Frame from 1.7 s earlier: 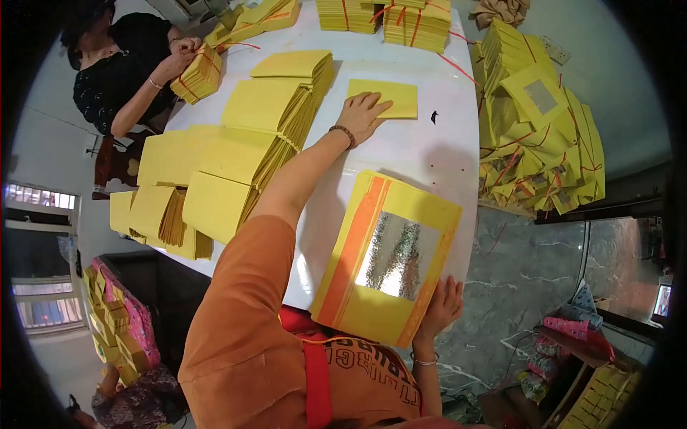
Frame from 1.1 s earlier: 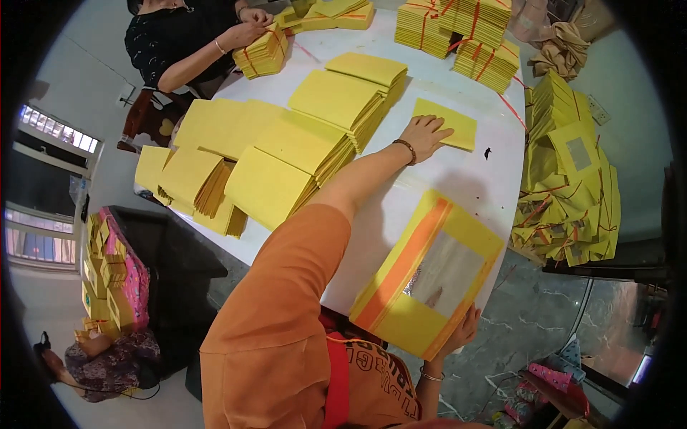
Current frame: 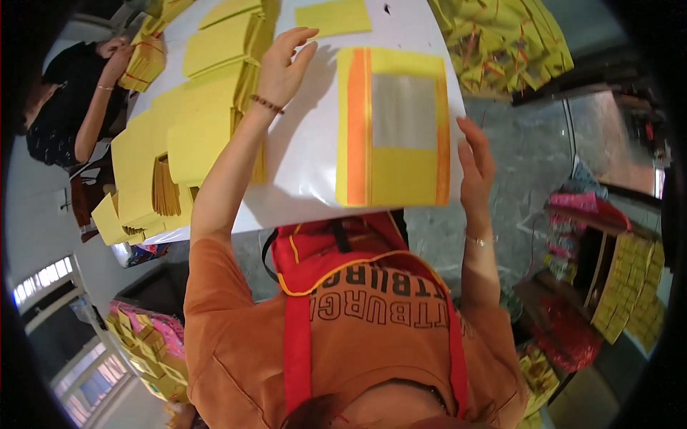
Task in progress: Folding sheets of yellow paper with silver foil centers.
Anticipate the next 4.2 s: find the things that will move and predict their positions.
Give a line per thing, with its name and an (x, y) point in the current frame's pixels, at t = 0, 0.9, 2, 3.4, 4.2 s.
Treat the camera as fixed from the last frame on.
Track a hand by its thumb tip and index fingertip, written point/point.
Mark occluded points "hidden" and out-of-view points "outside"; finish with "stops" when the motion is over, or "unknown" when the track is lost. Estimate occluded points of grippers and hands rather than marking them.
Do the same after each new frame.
left hand: (313, 45)/(316, 32) (325, 121)/(348, 115) (358, 195)/(347, 133) (341, 152)/(340, 149) (346, 192)/(370, 185)
right hand: (460, 145)/(460, 125) (440, 136)/(425, 125) (438, 155)/(441, 118) (426, 160)/(420, 148) (423, 167)/(423, 152)

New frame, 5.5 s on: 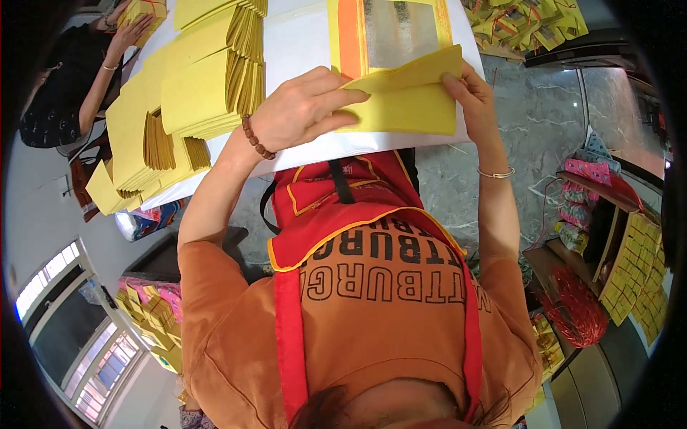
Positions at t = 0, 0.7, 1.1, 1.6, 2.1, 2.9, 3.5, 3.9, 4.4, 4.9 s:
yellow foil-centered paper sheets: (395, 59) (395, 58) (396, 56) (395, 49) (394, 46) (421, 20) (408, 40) (419, 15) (419, 12) (408, 89)
left hand: (346, 123)/(365, 95) (346, 121)/(357, 101) (337, 97)/(338, 92) (339, 96)/(332, 60) (348, 95)/(359, 57) (352, 32)/outside (334, 43)/outside (326, 24)/outside (381, 58)/(415, 43) (344, 103)/(377, 91)
right hand: (444, 78)/(436, 70) (443, 79)/(436, 69) (448, 78)/(439, 73) (443, 79)/(437, 65) (432, 94)/(433, 69) (468, 95)/(471, 67) (458, 100)/(469, 61) (473, 63)/(470, 46) (465, 67)/(457, 47) (451, 122)/(456, 104)

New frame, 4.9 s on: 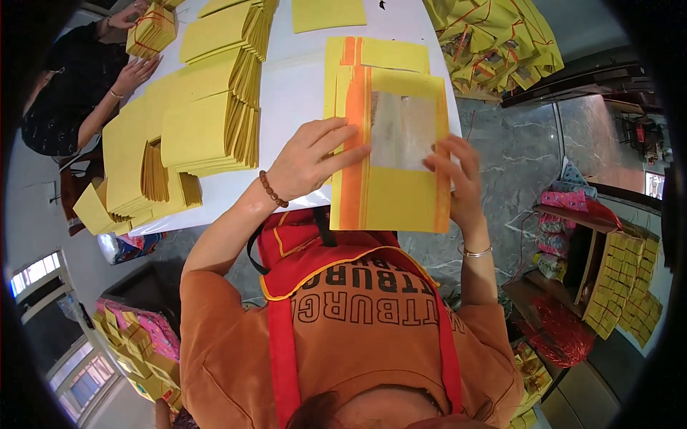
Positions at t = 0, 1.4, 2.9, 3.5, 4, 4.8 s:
yellow foil-centered paper sheets: (391, 146) (382, 131) (384, 130) (377, 129) (382, 128) (387, 107)
left hand: (333, 157)/(363, 147) (333, 152)/(332, 146) (391, 164)/(402, 122) (363, 137)/(370, 101) (371, 182)/(382, 124) (367, 128)/(390, 93)
right hand: (428, 174)/(432, 158) (417, 160)/(424, 133) (402, 155)/(413, 124) (354, 160)/(370, 116) (376, 153)/(402, 105) (503, 128)/(499, 101)

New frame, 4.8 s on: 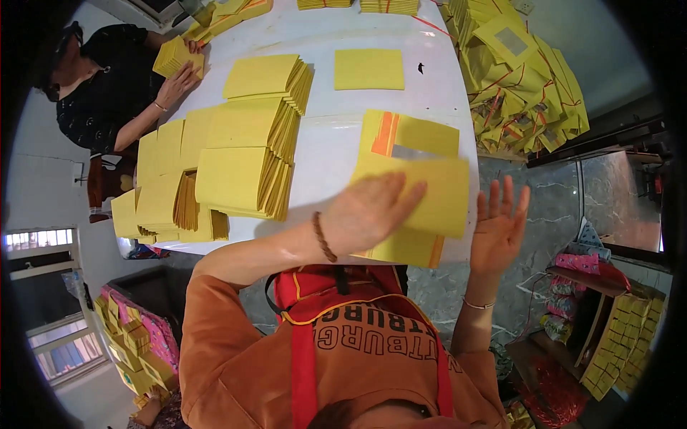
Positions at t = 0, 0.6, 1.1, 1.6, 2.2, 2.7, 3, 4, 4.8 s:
yellow foil-centered paper sheets: (410, 193) (373, 62) (370, 65) (362, 87) stops
yellow foil-centered paper sheets: (411, 142) (411, 142) (411, 142) (411, 142) (411, 142) (404, 197) (404, 193) stops
left hand: (390, 209)/(415, 180) (366, 85)/(384, 67) (377, 91)/(380, 71) (390, 80)/(387, 68) (373, 258)/(396, 228) (363, 251)/(375, 233) (364, 226)/(364, 221) (363, 219)/(363, 220) (361, 214)/(362, 219)
right hand: (517, 214)/(518, 184) (449, 221)/(460, 207) (448, 222)/(457, 208) (466, 216)/(467, 204) (436, 221)/(435, 214) (446, 215)/(435, 216) (456, 216)/(436, 218) (437, 250)/(435, 207) (424, 237)/(432, 213)

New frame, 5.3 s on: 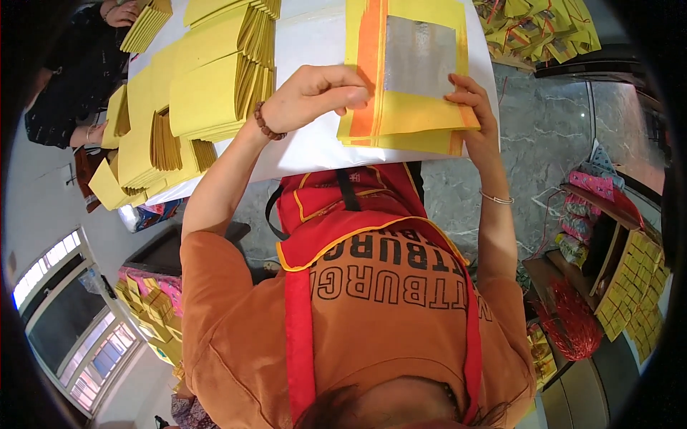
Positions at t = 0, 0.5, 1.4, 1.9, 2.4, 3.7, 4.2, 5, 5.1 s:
yellow foil-centered paper sheets: (408, 69) (408, 70) (395, 71) stops
left hand: (353, 94)/(363, 99) (340, 79)/(381, 58) (354, 94)/(352, 73) (348, 83)/(340, 52) (350, 88)/(350, 65) (413, 103)/(433, 62) (399, 94)/(409, 73) (393, 86)/(394, 39) (393, 89)/(393, 41)
right hand: (445, 117)/(446, 98) (446, 110)/(450, 88) (439, 89)/(440, 79) (443, 85)/(447, 68) (443, 86)/(446, 71) (441, 85)/(456, 65) (385, 100)/(400, 50) (381, 104)/(395, 50) (380, 104)/(395, 50)

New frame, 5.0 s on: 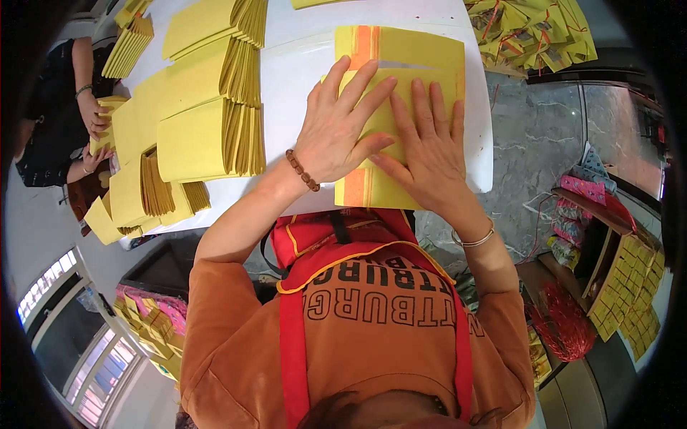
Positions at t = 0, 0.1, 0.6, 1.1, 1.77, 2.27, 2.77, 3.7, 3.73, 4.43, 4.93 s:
yellow foil-centered paper sheets: (391, 118) (390, 119) (393, 124) (389, 115) outside outside outside outside outside hidden hidden
yellow foil-centered paper sheets: (384, 190) (384, 190) (384, 190) (384, 190) (384, 190) (384, 190) (384, 190) (384, 190) (384, 190) (384, 190) (404, 134)
left hand: (386, 136)/(387, 82) (385, 138)/(387, 84) (392, 172)/(415, 119) (380, 144)/(407, 113) outside (329, 2)/outside (345, 8)/outside (347, 44)/(353, 13) (350, 63)/(358, 27) (361, 196)/(376, 167) (347, 138)/(350, 140)
right hand: (372, 154)/(389, 95) (372, 154)/(388, 95) (394, 156)/(423, 88) (528, 127)/(516, 93) (463, 136)/(471, 117) (464, 135)/(468, 118) (462, 134)/(465, 117) (486, 127)/(475, 103) (488, 126)/(476, 97) (464, 123)/(439, 113) (478, 113)/(440, 114)

